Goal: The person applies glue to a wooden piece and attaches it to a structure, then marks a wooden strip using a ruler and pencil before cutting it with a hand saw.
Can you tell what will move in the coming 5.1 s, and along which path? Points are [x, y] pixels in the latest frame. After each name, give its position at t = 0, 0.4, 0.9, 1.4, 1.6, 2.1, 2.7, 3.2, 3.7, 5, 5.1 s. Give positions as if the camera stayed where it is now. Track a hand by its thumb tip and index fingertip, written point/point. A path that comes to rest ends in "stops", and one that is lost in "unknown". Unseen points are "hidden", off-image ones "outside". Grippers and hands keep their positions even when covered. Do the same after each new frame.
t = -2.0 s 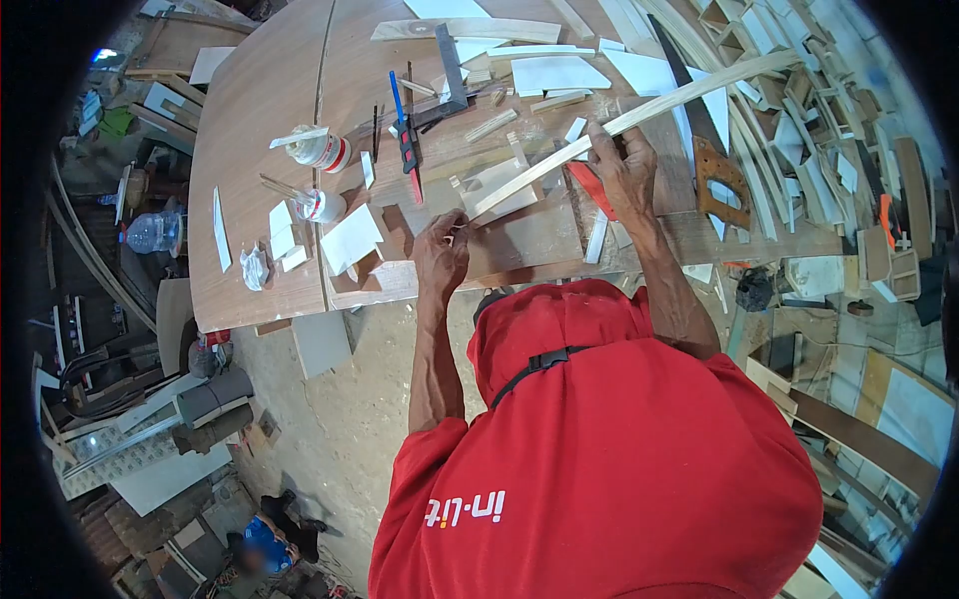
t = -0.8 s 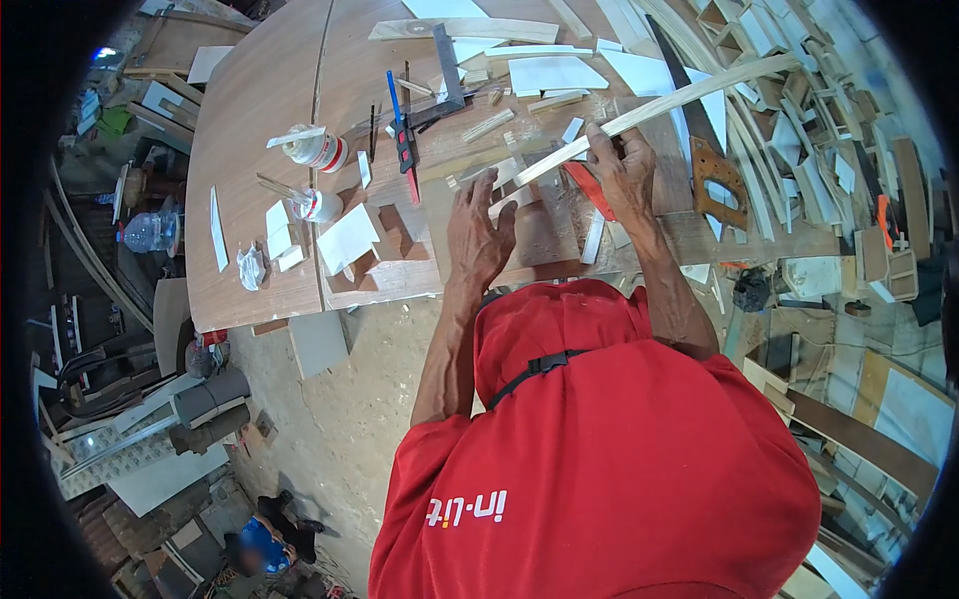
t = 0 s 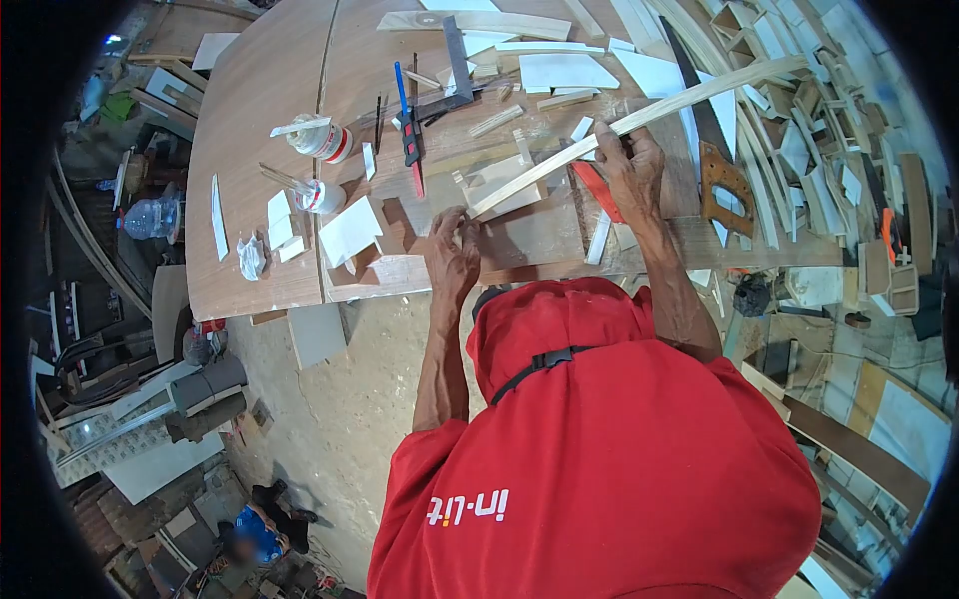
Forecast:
left hand: [472, 225]/[465, 207] [469, 225]/[460, 207] [469, 224]/[461, 207] [471, 224]/[462, 208] [471, 223]/[462, 207] [470, 223]/[459, 204] [523, 196]/[510, 165] [531, 192]/[523, 173] [533, 191]/[525, 176] [540, 191]/[527, 176] [541, 190]/[526, 175]

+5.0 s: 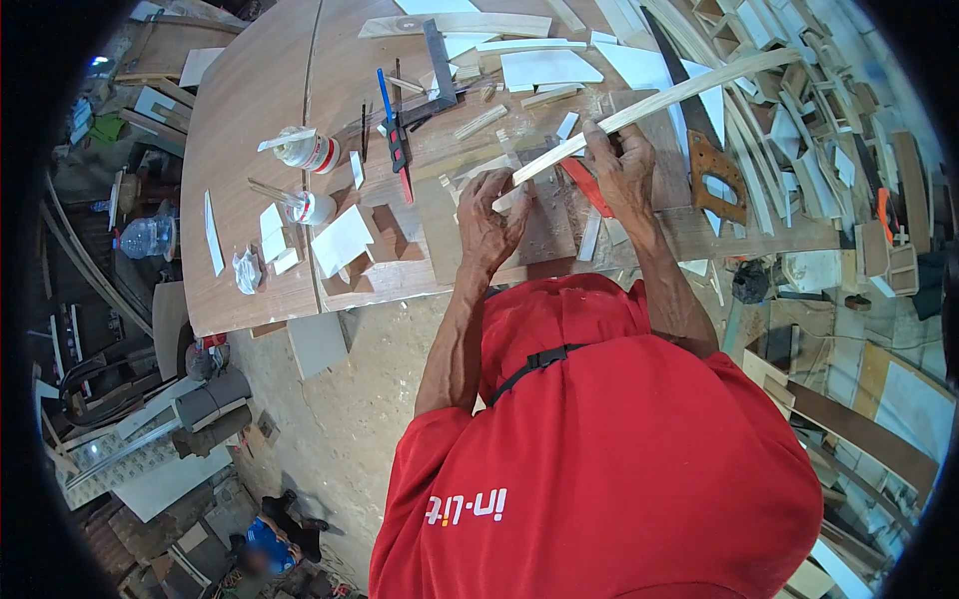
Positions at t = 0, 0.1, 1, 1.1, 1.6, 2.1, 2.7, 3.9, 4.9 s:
long thin wooden strip: [628, 115] [628, 115] [511, 77] [489, 74] [446, 72] [394, 83] [403, 84] [375, 100] [383, 97]
small wooden structure with legs: [491, 165] [491, 165] [491, 165] [491, 165] [491, 165] [491, 165] [431, 191] [447, 197] [444, 193]
left hand: [527, 190]/[513, 176] [527, 190]/[512, 176] [475, 184]/[469, 179] [462, 183]/[460, 181] [446, 198]/[455, 197] [412, 216]/[423, 215] [397, 220]/[413, 220] [365, 251]/[381, 252] [372, 238]/[393, 240]
right hand: [588, 130]/[589, 130] [588, 130]/[589, 130] [604, 152]/[603, 153] [596, 167]/[600, 164] [583, 188]/[592, 166] [588, 163]/[595, 171] [500, 240]/[495, 221] [493, 208]/[477, 170] [535, 233]/[537, 217]

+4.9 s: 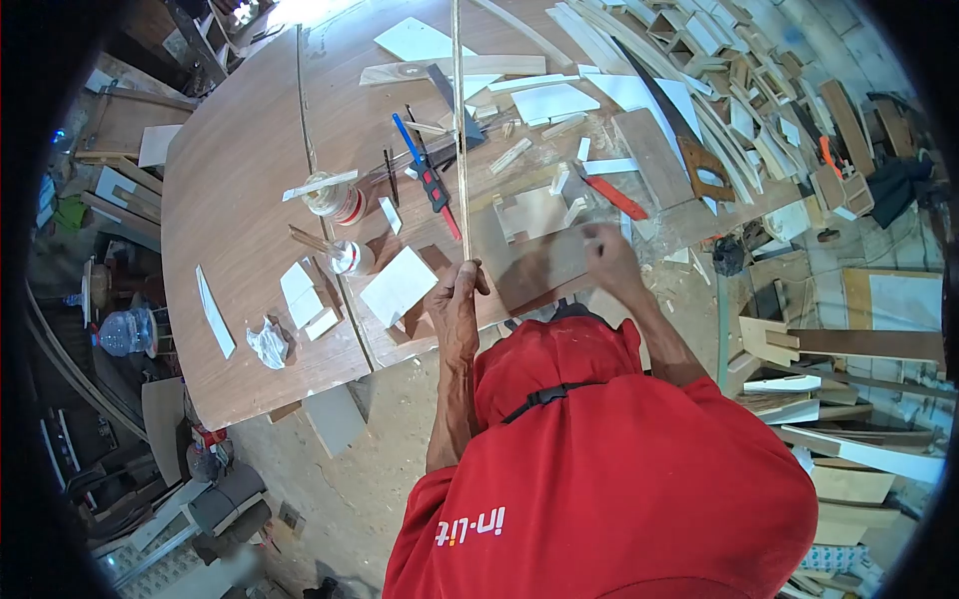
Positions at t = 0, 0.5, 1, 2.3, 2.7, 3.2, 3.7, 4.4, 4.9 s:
long thin wooden strip: [460, 127] [470, 89] [458, 87] [431, 93] [379, 112] [398, 105] [395, 105] [300, 70] [295, 53]
small wooden structure with legs: [532, 213] [542, 211] [537, 211] [528, 203] [495, 176] [481, 165] [443, 155] [389, 144] [366, 131]
left hand: [466, 265]/[481, 266] [478, 211]/[493, 213] [475, 204]/[487, 207] [465, 210]/[477, 209] [439, 230]/[450, 224] [451, 226]/[464, 221] [455, 237]/[472, 235] [359, 142]/[379, 142] [353, 136]/[369, 141]
right hand: [592, 242]/[588, 229] [585, 197]/[582, 190] [573, 196]/[565, 194] [554, 198]/[552, 193] [525, 175]/[522, 172] [513, 164]/[510, 160] [468, 156]/[466, 153] [406, 148]/[404, 149] [390, 136]/[399, 135]

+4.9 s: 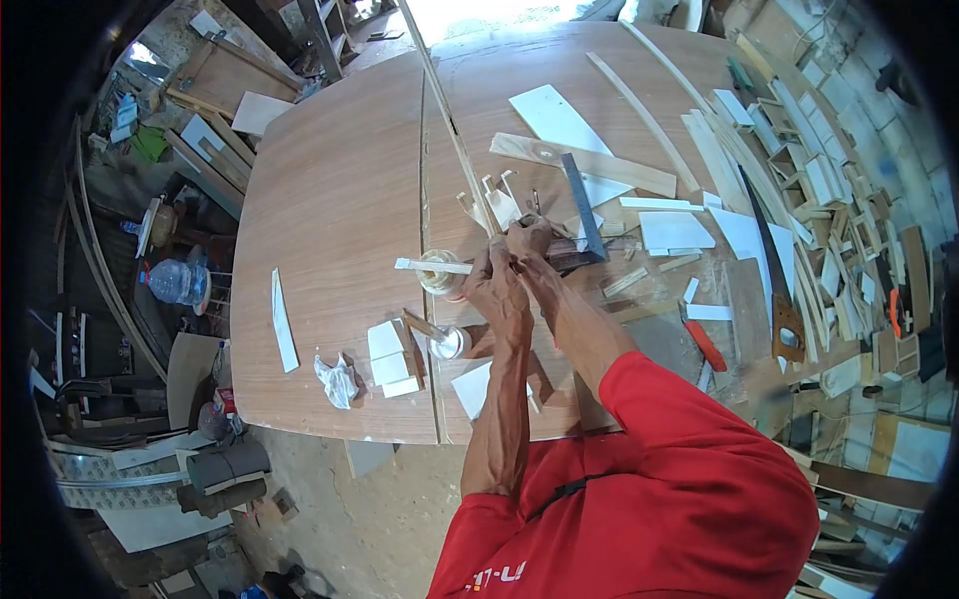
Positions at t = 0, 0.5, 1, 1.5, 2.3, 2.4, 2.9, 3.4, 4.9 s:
long thin wooden strip: [447, 120] [452, 122] [472, 123] [484, 146] [556, 195] [556, 199] [543, 210] [644, 241] [696, 310]
black pencil: [515, 273] [515, 273] [515, 273] [515, 273] [515, 273] [515, 273] [612, 304] [710, 338] [676, 342]
left hand: [494, 242]/[509, 251] [498, 252]/[515, 259] [511, 251]/[527, 257] [516, 272]/[531, 275] [567, 321]/[573, 338] [571, 325]/[578, 344] [564, 342]/[570, 347] [620, 340]/[617, 347] [635, 373]/[629, 366]
right hand: [513, 220]/[521, 221] [506, 235]/[512, 232] [514, 220]/[505, 222] [567, 263]/[568, 279] [578, 281]/[569, 272] [562, 277]/[557, 266] [525, 286]/[540, 284] [718, 348]/[715, 340] [654, 355]/[650, 350]

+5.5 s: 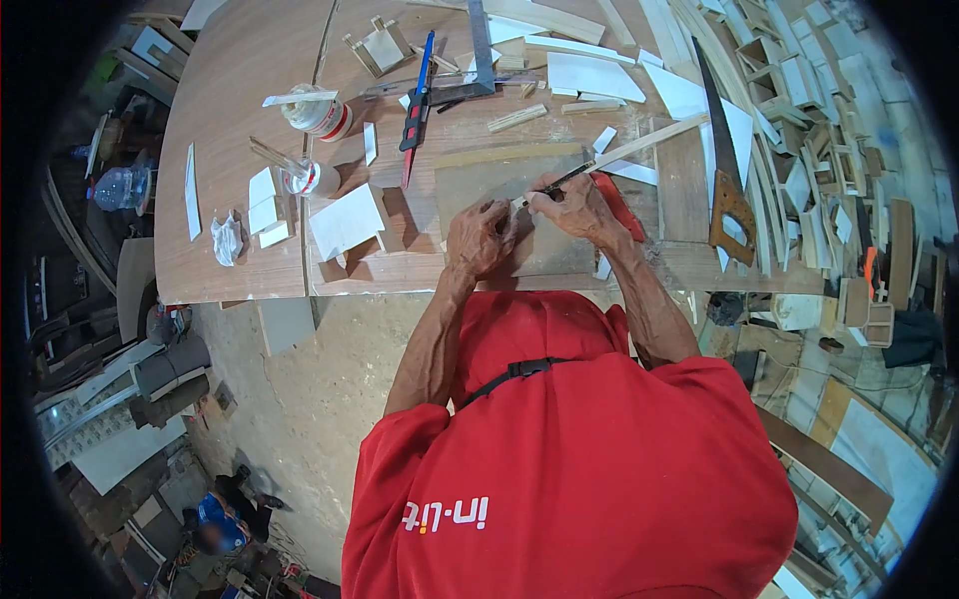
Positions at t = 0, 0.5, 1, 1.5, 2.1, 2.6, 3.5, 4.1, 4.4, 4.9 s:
long thin wooden strip: [602, 160] [603, 160] [600, 161] [608, 169] [606, 165] [606, 165] [606, 165] [606, 165] [606, 165] [632, 157]
black pencil: [560, 181] [562, 181] [598, 180] [688, 233] [672, 243] [676, 266] [628, 279] [621, 318] [621, 334] [623, 338]
metal try square with dark handle: [484, 64] [484, 64] [484, 64] [484, 64] [484, 64] [484, 63] [581, 130] [612, 236] [618, 252] [596, 253]
left hand: [513, 218]/[509, 211] [515, 218]/[509, 211] [513, 222]/[506, 212] [521, 224]/[525, 204] [517, 158]/[508, 137] [469, 103]/[470, 82] [560, 187]/[566, 164] [592, 291]/[592, 260] [573, 295]/[588, 265] [536, 210]/[536, 195]
right hand: [534, 198]/[537, 196] [534, 197]/[534, 195] [564, 183]/[555, 188] [663, 204]/[658, 200] [632, 211]/[633, 209] [641, 234]/[638, 246] [615, 237]/[604, 251] [631, 292]/[619, 283] [616, 291]/[602, 290] [614, 292]/[597, 298]

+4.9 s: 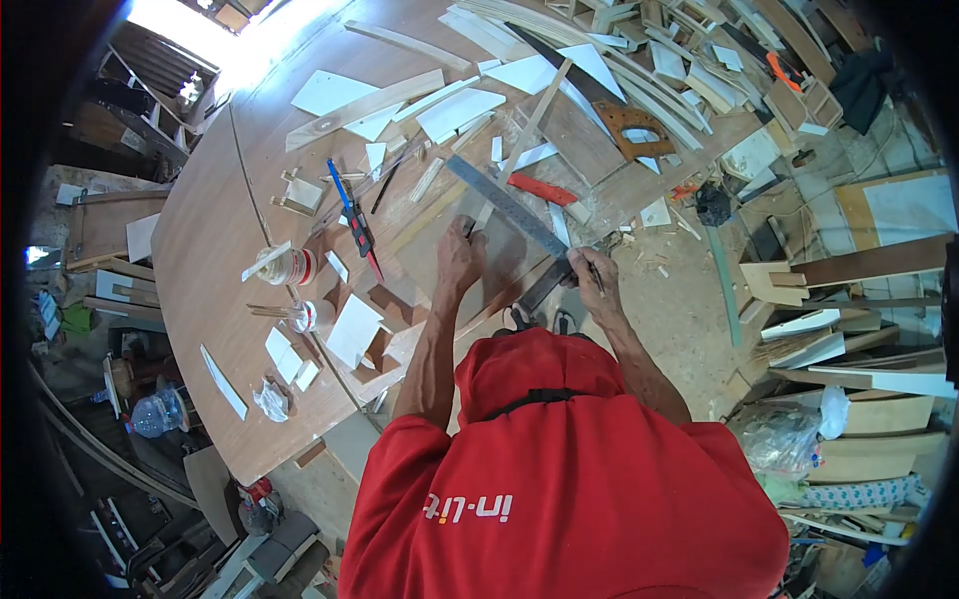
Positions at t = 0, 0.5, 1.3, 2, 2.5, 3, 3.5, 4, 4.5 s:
long thin wooden strip: [518, 147] [550, 146] [557, 119] [567, 122] [559, 120] [582, 127] [599, 127] [589, 124] [590, 121]
black pencil: [595, 276] [569, 269] [566, 263] [579, 262] [591, 242] [627, 258] [609, 240] [617, 242] [593, 235]
metal try square with dark handle: [539, 232] [498, 228] [492, 220] [508, 219] [509, 217] [511, 215] [508, 214] [509, 214] [498, 211]
left hand: [478, 234]/[472, 223] [503, 242]/[510, 244] [523, 243]/[529, 231] [532, 231]/[536, 231] [537, 224]/[543, 226] [542, 230]/[547, 229] [545, 237]/[549, 233] [540, 235]/[543, 231] [533, 233]/[537, 231]
right hand: [574, 250]/[567, 265] [544, 248]/[540, 262] [536, 237]/[538, 243] [550, 234]/[555, 245] [568, 227]/[561, 238] [590, 233]/[587, 225] [571, 229]/[569, 226] [582, 228]/[580, 226] [555, 226]/[553, 222]

